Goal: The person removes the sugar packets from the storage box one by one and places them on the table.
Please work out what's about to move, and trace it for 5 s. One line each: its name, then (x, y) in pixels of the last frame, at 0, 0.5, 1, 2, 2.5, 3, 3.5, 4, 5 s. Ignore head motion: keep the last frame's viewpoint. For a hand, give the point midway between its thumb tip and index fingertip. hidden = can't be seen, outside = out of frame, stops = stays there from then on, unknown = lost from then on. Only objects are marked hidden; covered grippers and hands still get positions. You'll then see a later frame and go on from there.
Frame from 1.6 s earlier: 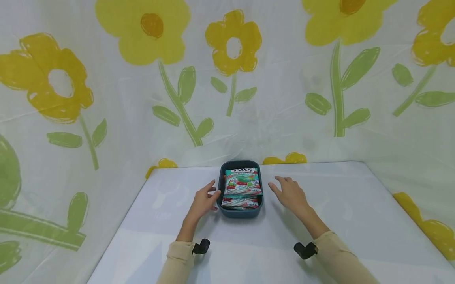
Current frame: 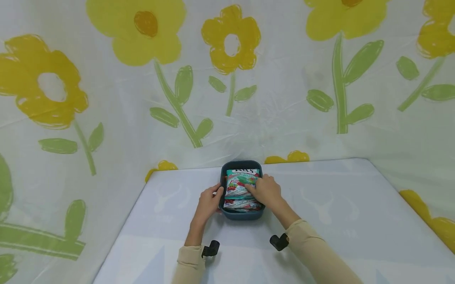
teal Fox's mint candy packet: (242, 185) (241, 184) (240, 182) (240, 184) (240, 182) (240, 181) (245, 179) (257, 178) (275, 176)
right hand: (251, 190) (245, 185) (247, 180) (245, 174) (245, 172) (246, 173) (257, 171) (267, 170) (288, 170)

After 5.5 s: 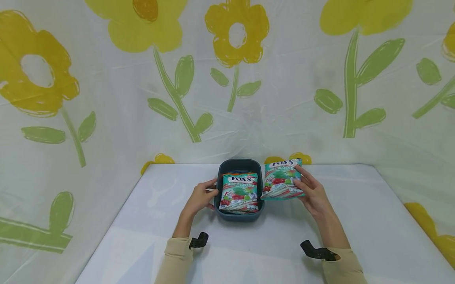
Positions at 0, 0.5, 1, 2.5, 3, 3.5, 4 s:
right hand: (296, 173) (301, 175) (292, 176) (287, 179) (290, 181) (289, 185) (288, 190)

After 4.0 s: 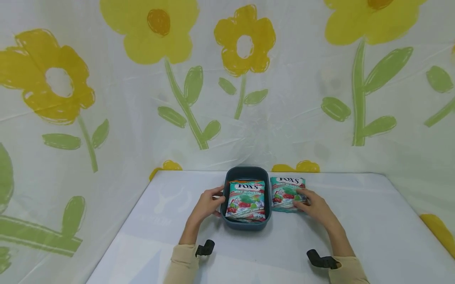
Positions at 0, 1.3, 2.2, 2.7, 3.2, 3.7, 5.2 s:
right hand: (295, 198) (294, 201) (289, 203) (280, 200) (265, 197) (246, 195) (237, 197)

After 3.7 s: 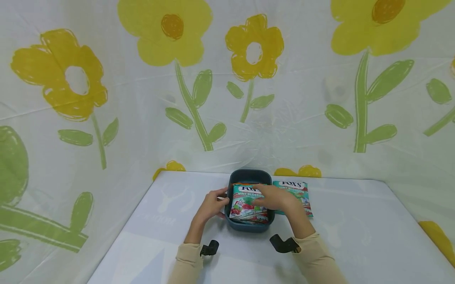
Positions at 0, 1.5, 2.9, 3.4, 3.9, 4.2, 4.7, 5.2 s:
right hand: (251, 197) (241, 198) (249, 195) (247, 188) (243, 190) (241, 190) (243, 190) (244, 193)

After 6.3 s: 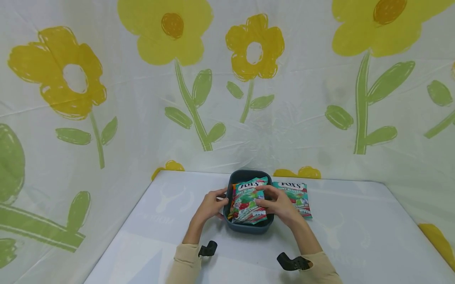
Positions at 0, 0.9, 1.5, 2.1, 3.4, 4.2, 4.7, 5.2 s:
teal Fox's mint candy packet: (250, 201) (259, 201) (271, 199) (286, 196) (316, 193) (330, 198) (328, 201) (328, 202)
right hand: (255, 195) (268, 196) (280, 193) (296, 190) (330, 184) (345, 189) stops

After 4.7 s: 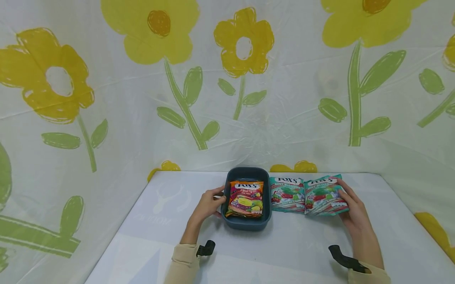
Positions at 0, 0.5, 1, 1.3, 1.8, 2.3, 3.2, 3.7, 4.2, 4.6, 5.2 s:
right hand: (340, 184) (341, 184) (333, 192) (333, 194) (332, 197) (321, 201) (298, 203) (285, 198) (271, 196) (257, 195) (244, 199)

